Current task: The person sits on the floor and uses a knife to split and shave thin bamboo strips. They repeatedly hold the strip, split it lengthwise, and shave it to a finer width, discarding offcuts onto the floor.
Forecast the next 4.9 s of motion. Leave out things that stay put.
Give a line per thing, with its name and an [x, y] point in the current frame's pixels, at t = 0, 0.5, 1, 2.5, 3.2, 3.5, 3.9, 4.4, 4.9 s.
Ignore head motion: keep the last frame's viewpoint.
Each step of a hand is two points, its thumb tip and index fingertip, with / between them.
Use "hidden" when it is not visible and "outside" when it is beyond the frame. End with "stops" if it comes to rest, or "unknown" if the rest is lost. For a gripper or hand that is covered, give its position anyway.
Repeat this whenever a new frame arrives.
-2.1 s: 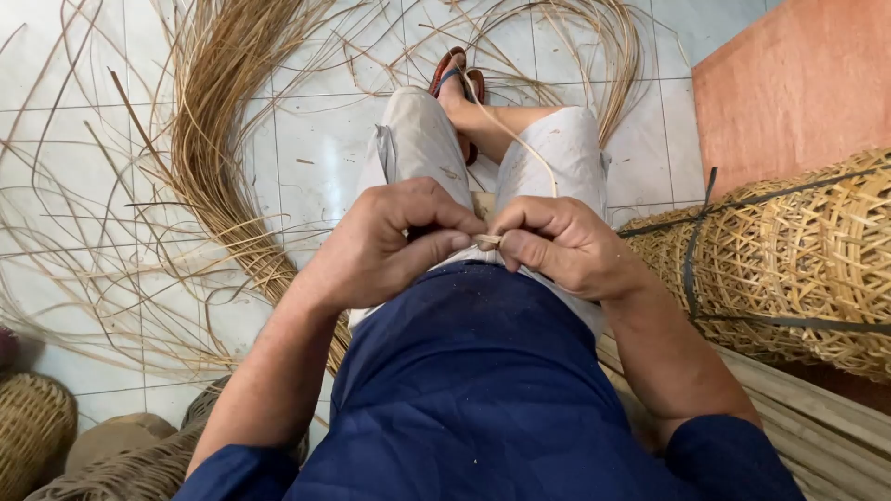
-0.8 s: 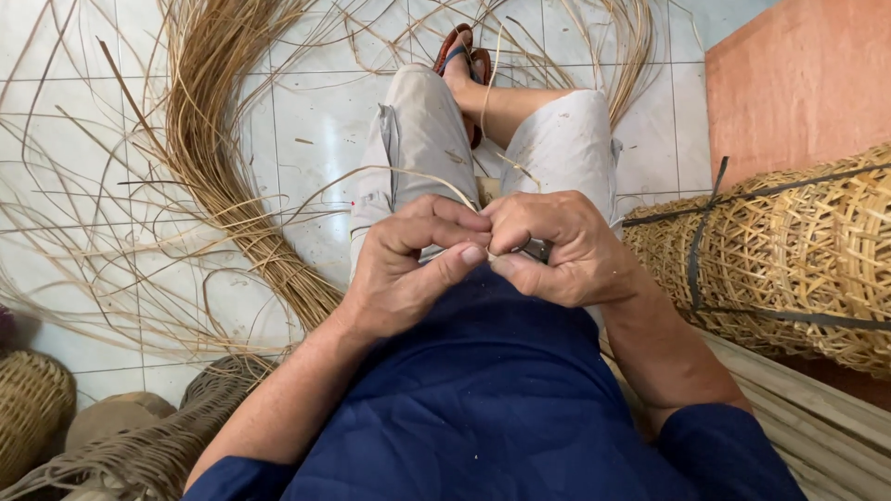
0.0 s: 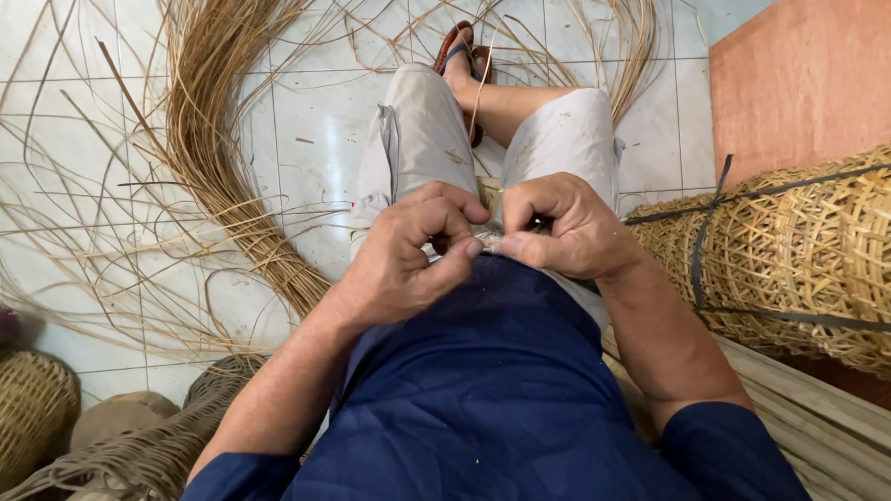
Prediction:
thin pale bamboo strip: [489, 242] [477, 221] [452, 226] [453, 206] [461, 203] [459, 201] [449, 222] [440, 220] [436, 228]
left hand: [481, 242]/[466, 252] [419, 234]/[408, 247] [446, 235]/[426, 236] [474, 239]/[439, 223] [424, 230]/[419, 225] [459, 198]/[432, 221] [418, 204]/[438, 224] [414, 207]/[428, 220] [390, 200]/[413, 219]
right hand: [499, 244]/[521, 249] [530, 211]/[547, 221] [464, 221]/[459, 218] [464, 204]/[474, 217] [466, 208]/[474, 212] [460, 208]/[467, 219] [455, 216]/[463, 228] [449, 235]/[451, 213] [451, 225]/[459, 232]

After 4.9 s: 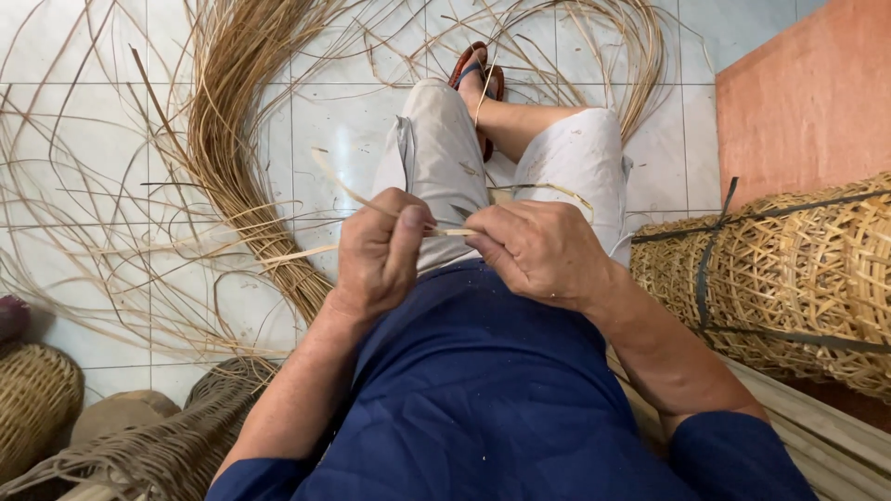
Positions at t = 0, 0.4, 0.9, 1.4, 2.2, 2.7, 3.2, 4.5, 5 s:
thin pale bamboo strip: [452, 232] [443, 230] [450, 239] [437, 243] [442, 232] [432, 238] [424, 247] [420, 251] [409, 242]
left hand: [411, 204]/[431, 224] [371, 196]/[401, 213] [432, 217]/[422, 232] [408, 203]/[411, 222] [422, 231]/[406, 234] [417, 221]/[416, 235] [389, 207]/[396, 227] [291, 188]/[303, 200] [168, 250]/[80, 225]
right hand: [468, 230]/[474, 237] [477, 236]/[475, 229] [447, 244]/[464, 246] [441, 251]/[454, 262] [455, 229]/[466, 244] [441, 237]/[439, 244] [436, 250]/[435, 260] [462, 250]/[468, 260] [519, 247]/[512, 247]

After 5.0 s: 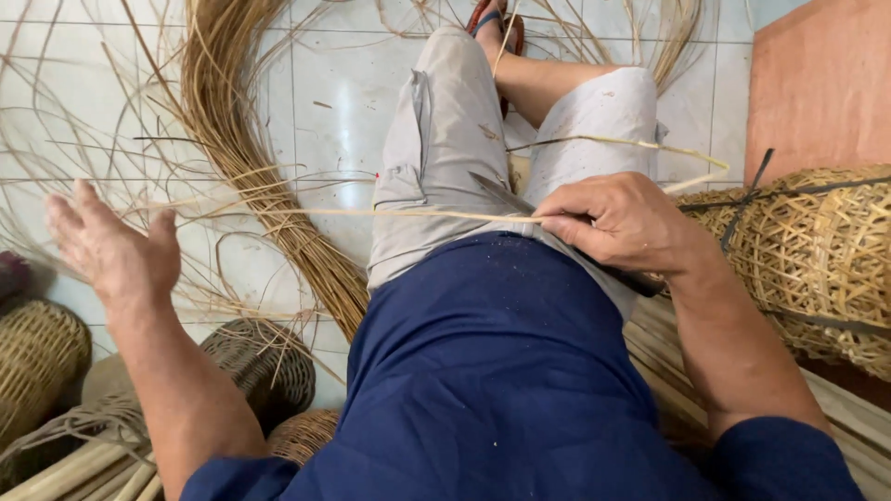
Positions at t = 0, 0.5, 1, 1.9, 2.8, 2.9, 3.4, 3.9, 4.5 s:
thin pale bamboo strip: [425, 214] [480, 208] [442, 138] [482, 8] [567, 148] [561, 154] [528, 192] [513, 197] [543, 148]
black-handled knife: [536, 217] [536, 217] [536, 217] [541, 216] [529, 163] [573, 190] [593, 225] [574, 223] [574, 222]
left hand: [167, 213]/[70, 184] [414, 214]/[420, 201] [493, 194]/[487, 184] [411, 170]/[414, 162] [472, 209]/[471, 203] [448, 227]/[450, 223] [387, 272]/[385, 278] [385, 261]/[383, 267] [432, 237]/[434, 234]
right hand: [544, 224]/[536, 223] [562, 194]/[539, 202] [515, 191]/[499, 182] [568, 257]/[563, 221] [551, 208]/[527, 165] [577, 197]/[558, 145] [594, 213]/[550, 163] [579, 219]/[536, 200] [566, 206]/[538, 160]

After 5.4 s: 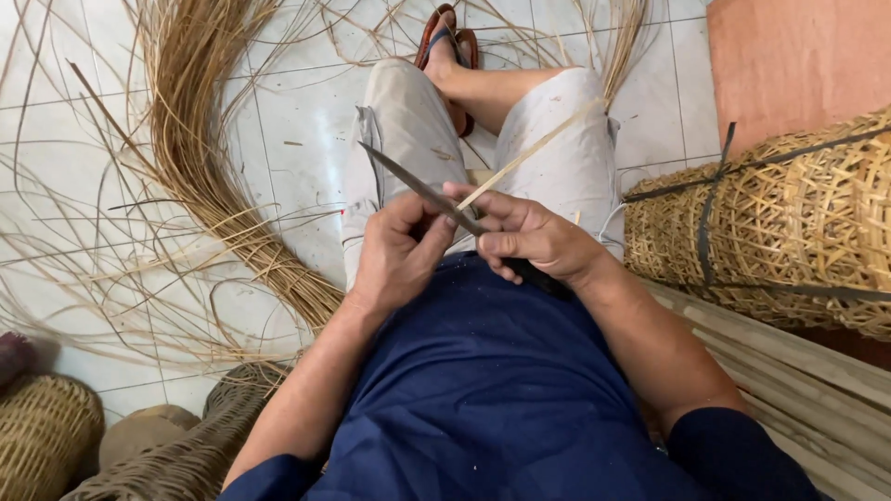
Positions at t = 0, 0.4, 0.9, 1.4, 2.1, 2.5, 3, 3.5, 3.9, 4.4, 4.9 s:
thin pale bamboo strip: [508, 167] [505, 167] [485, 158] [498, 164] [505, 181] [483, 212] [502, 200] [482, 206] [458, 218] [415, 233] [402, 201]
black-handled knife: [457, 213] [434, 220] [519, 242] [504, 241] [561, 197] [532, 257] [669, 130] [701, 128] [728, 143] [755, 180] [534, 234]
left hand: [453, 208]/[451, 223] [446, 222]/[450, 230] [434, 229]/[437, 231] [439, 236]/[439, 242] [428, 270]/[430, 269] [474, 233]/[468, 229] [447, 235]/[444, 229] [347, 265]/[343, 260] [312, 254]/[300, 253] [308, 264]/[280, 255] [381, 215]/[385, 205]
right hand: [479, 243]/[446, 190] [466, 250]/[430, 195] [509, 234]/[471, 190] [496, 248]/[456, 194] [549, 193]/[521, 143] [502, 237]/[482, 204] [579, 176]/[592, 165] [617, 177]/[604, 161] [617, 202]/[611, 190] [652, 219]/[667, 197] [563, 268]/[542, 231]

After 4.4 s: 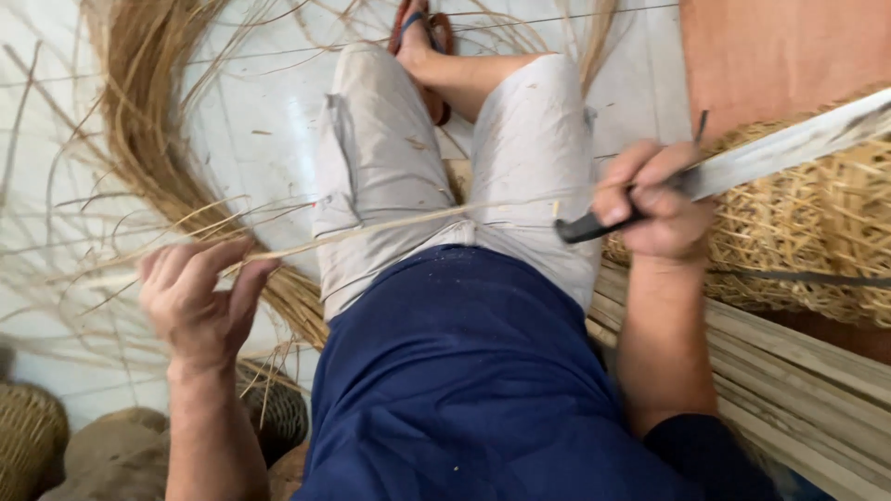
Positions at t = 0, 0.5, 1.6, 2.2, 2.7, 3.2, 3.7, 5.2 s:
thin pale bamboo strip: [390, 224] [376, 191] [420, 231] [391, 211] [382, 225] [428, 237] [451, 245] [477, 182]
black-handled knife: [731, 167] [513, 223] [512, 247] [512, 247] [512, 247] [512, 247] [512, 247] [480, 206]
left hand: [276, 259]/[246, 250] [354, 207]/[357, 196] [362, 235]/[359, 219] [265, 210]/[254, 204] [245, 212]/[235, 211] [386, 247]/[385, 219] [438, 256]/[441, 249] [428, 220]/[438, 204]
right hand: [630, 207]/[645, 185] [542, 258]/[521, 220] [525, 243]/[506, 252] [530, 217]/[513, 218] [522, 232]/[527, 233] [523, 218]/[528, 224] [473, 241]/[461, 239] [505, 237]/[468, 193]

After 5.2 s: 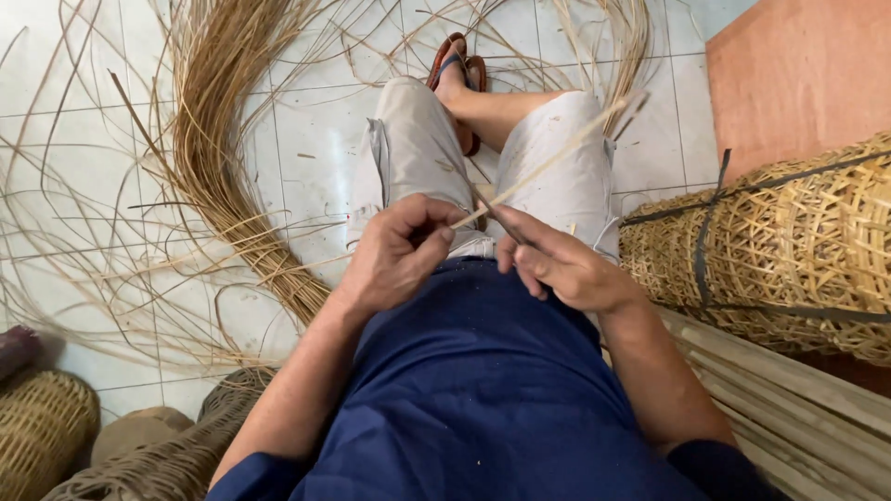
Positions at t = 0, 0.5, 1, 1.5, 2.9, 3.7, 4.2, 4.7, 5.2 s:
thin pale bamboo strip: [498, 199] [509, 202] [494, 191] [365, 108] [409, 120] [453, 119] [464, 129] [489, 141] [490, 150]
black-handled knife: [501, 223] [483, 216] [471, 222] [486, 229] [535, 264] hidden hidden hidden hidden
left hand: [452, 231]/[462, 217] [483, 236]/[486, 229] [458, 228]/[460, 225] [340, 171]/[342, 171] [468, 152]/[476, 137] [454, 192]/[457, 187] [445, 201]/[448, 192] [451, 218]/[453, 222] [447, 229]/[455, 227]
right hand: [522, 251]/[490, 209] [512, 247]/[473, 214] [508, 256]/[469, 225] [510, 261]/[497, 210] [508, 169]/[479, 174] [452, 202]/[440, 199] [456, 198]/[435, 198] [463, 214]/[440, 217] [463, 224]/[444, 227]

